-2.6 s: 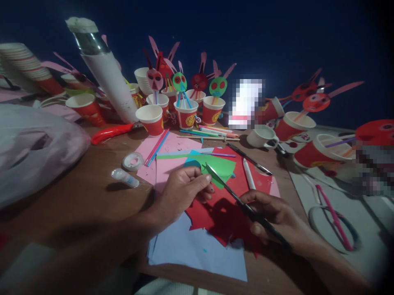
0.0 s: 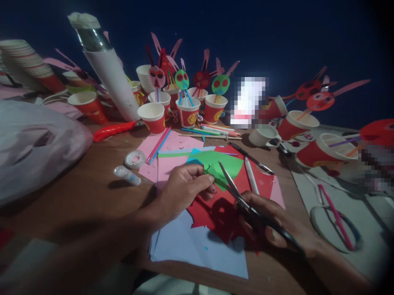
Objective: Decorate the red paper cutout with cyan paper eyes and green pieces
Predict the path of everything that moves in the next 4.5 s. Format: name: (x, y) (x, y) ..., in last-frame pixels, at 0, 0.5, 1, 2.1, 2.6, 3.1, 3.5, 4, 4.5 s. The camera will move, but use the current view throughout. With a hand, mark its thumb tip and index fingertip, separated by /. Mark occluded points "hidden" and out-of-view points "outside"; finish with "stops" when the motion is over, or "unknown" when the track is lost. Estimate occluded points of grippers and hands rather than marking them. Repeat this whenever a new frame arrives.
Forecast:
black-handled scissors: (247, 206) (245, 208) (244, 208) (244, 207) (245, 207) (244, 209) (246, 210) (252, 214) (256, 217)
green paper sheet: (222, 166) (221, 172) (222, 172) (223, 172) (223, 172) (225, 172) (225, 173) (231, 173) (232, 169)
green paper strip: hidden hidden hidden hidden hidden hidden hidden (221, 196) (222, 205)
left hand: (215, 178)/(212, 185) (217, 179)/(214, 185) (216, 180)/(215, 188) (217, 179)/(212, 187) (217, 179)/(212, 188) (217, 183)/(212, 190) (219, 183)/(213, 192) (219, 189)/(211, 197) (221, 198)/(213, 203)
right hand: (269, 233)/(240, 216) (261, 235)/(241, 218) (258, 235)/(240, 216) (256, 233)/(241, 213) (254, 232)/(242, 215) (255, 236)/(240, 215) (257, 234)/(242, 216) (259, 240)/(247, 218) (264, 244)/(248, 220)

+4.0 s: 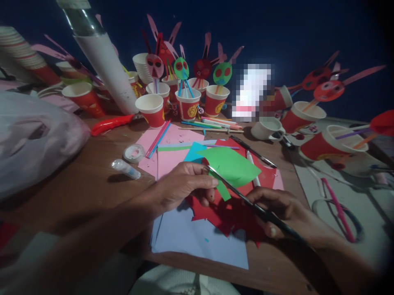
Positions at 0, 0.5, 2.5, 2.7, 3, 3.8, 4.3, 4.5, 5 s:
black-handled scissors: (254, 207) (257, 210) (279, 208) (282, 179) (291, 160) (304, 157) (305, 159) (300, 163) (287, 166)
green paper sheet: (232, 166) (234, 162) (223, 186) stops
green paper strip: (222, 189) (223, 198) (224, 221) (226, 221) (228, 217) (218, 176) (218, 175) stops
left hand: (220, 182)/(212, 190) (222, 191)/(214, 196) (224, 213)/(214, 216) (226, 214)/(217, 218) (228, 209)/(217, 214) (221, 174)/(213, 181) (219, 169)/(210, 177) (218, 167)/(209, 174) (218, 167)/(209, 175)
right hand: (261, 233)/(248, 211) (266, 237)/(249, 213) (288, 231)/(271, 209) (290, 201)/(278, 184) (286, 175)/(283, 160) (308, 168)/(307, 155) (311, 170)/(307, 157) (306, 173)/(298, 159) (300, 175)/(291, 163)

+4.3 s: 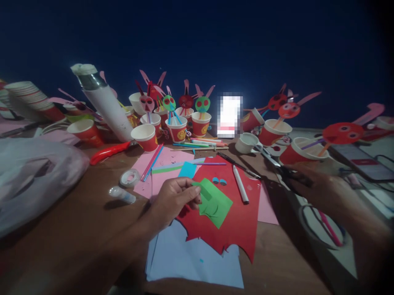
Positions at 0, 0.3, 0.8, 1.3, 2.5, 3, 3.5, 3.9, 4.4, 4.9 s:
black-handled scissors: (282, 170) (278, 174) (269, 178) (271, 177) (264, 176) stops
green paper sheet: (215, 203) (215, 203) (215, 203) (215, 203) (206, 193) (213, 200) stops
green paper strip: (203, 193) (202, 190) (202, 192) (201, 191) (204, 198) (203, 200) (203, 198) (207, 197) (209, 195) (213, 196)
left hand: (204, 188)/(198, 195) (202, 186)/(196, 193) (202, 185)/(196, 193) (199, 184)/(194, 190) (202, 192)/(200, 198) (203, 192)/(199, 198) (202, 188)/(199, 193) (208, 197)/(203, 204) (211, 201)/(208, 206) (205, 199)/(202, 204)
right hand: (289, 179)/(285, 167) (285, 182)/(278, 170) (282, 185)/(274, 173) (279, 183)/(275, 175) (214, 211)/(213, 218) unknown

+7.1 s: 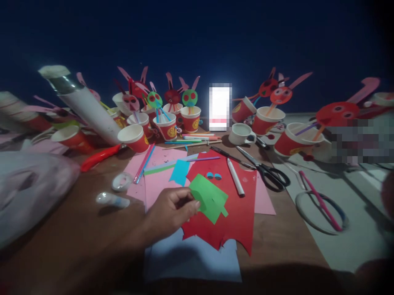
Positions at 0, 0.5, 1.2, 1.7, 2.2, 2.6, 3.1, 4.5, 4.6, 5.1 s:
green paper strip: (212, 202) (211, 209) (200, 202) (199, 206) (190, 203) (173, 209) (151, 217) stops
small green paper cutout: hidden hidden hidden hidden hidden hidden hidden (213, 203) (216, 207) (203, 212)
left hand: (200, 205)/(196, 212) (198, 204)/(195, 215) (199, 201)/(195, 213) (202, 204)/(196, 219) (187, 201)/(187, 213) (194, 218)/(201, 220) (201, 224)/(204, 217) (195, 215)/(204, 216) (197, 213)/(204, 216) (206, 223)/(202, 230)

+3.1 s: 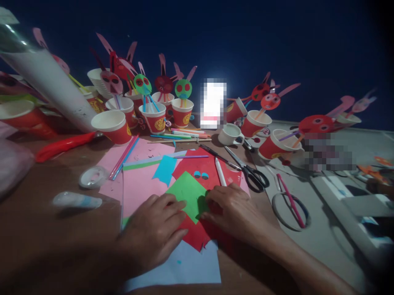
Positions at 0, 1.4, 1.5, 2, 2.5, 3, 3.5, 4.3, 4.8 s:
small green paper cutout: hidden (201, 204) (204, 209) (190, 215) (192, 216) (205, 198) (197, 199) hidden hidden
left hand: (186, 226)/(190, 218) (180, 217)/(190, 218) (183, 215)/(189, 217) (192, 226)/(187, 233) (188, 225)/(184, 236) (183, 224)/(190, 225) (186, 230)/(192, 224) (185, 230)/(191, 223) (182, 228)/(190, 220)
right hand: (205, 212)/(210, 207) (207, 209)/(211, 214) (206, 213)/(211, 214) (195, 219)/(196, 219) (193, 212)/(201, 221) (206, 196)/(213, 206) (203, 201)/(207, 208) (228, 173)/(232, 178) (230, 170)/(230, 172)

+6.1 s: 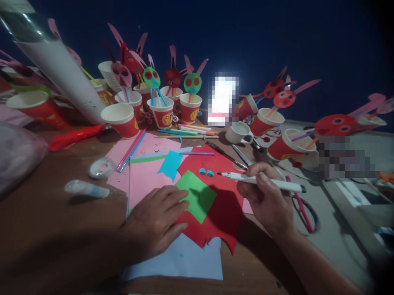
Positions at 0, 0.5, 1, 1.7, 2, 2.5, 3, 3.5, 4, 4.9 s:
white marker pen: (262, 181) (226, 186) (218, 196) (206, 202) (205, 201) (202, 201) (206, 195) (205, 198) (204, 198) (201, 200)
left hand: (182, 221)/(191, 207) (187, 230)/(192, 211) (189, 230)/(192, 212) (189, 230)/(191, 215) (190, 230)/(191, 215) (190, 230)/(190, 215) (189, 229)/(191, 211) (187, 225)/(189, 216) stops
right hand: (256, 173)/(251, 178) (232, 183)/(221, 186) (211, 195)/(213, 197) (206, 203)/(207, 203) (205, 201)/(207, 204) (203, 201)/(205, 202) (208, 196)/(211, 196) (205, 198)/(208, 199) (205, 199)/(208, 200) (202, 200)/(205, 200)

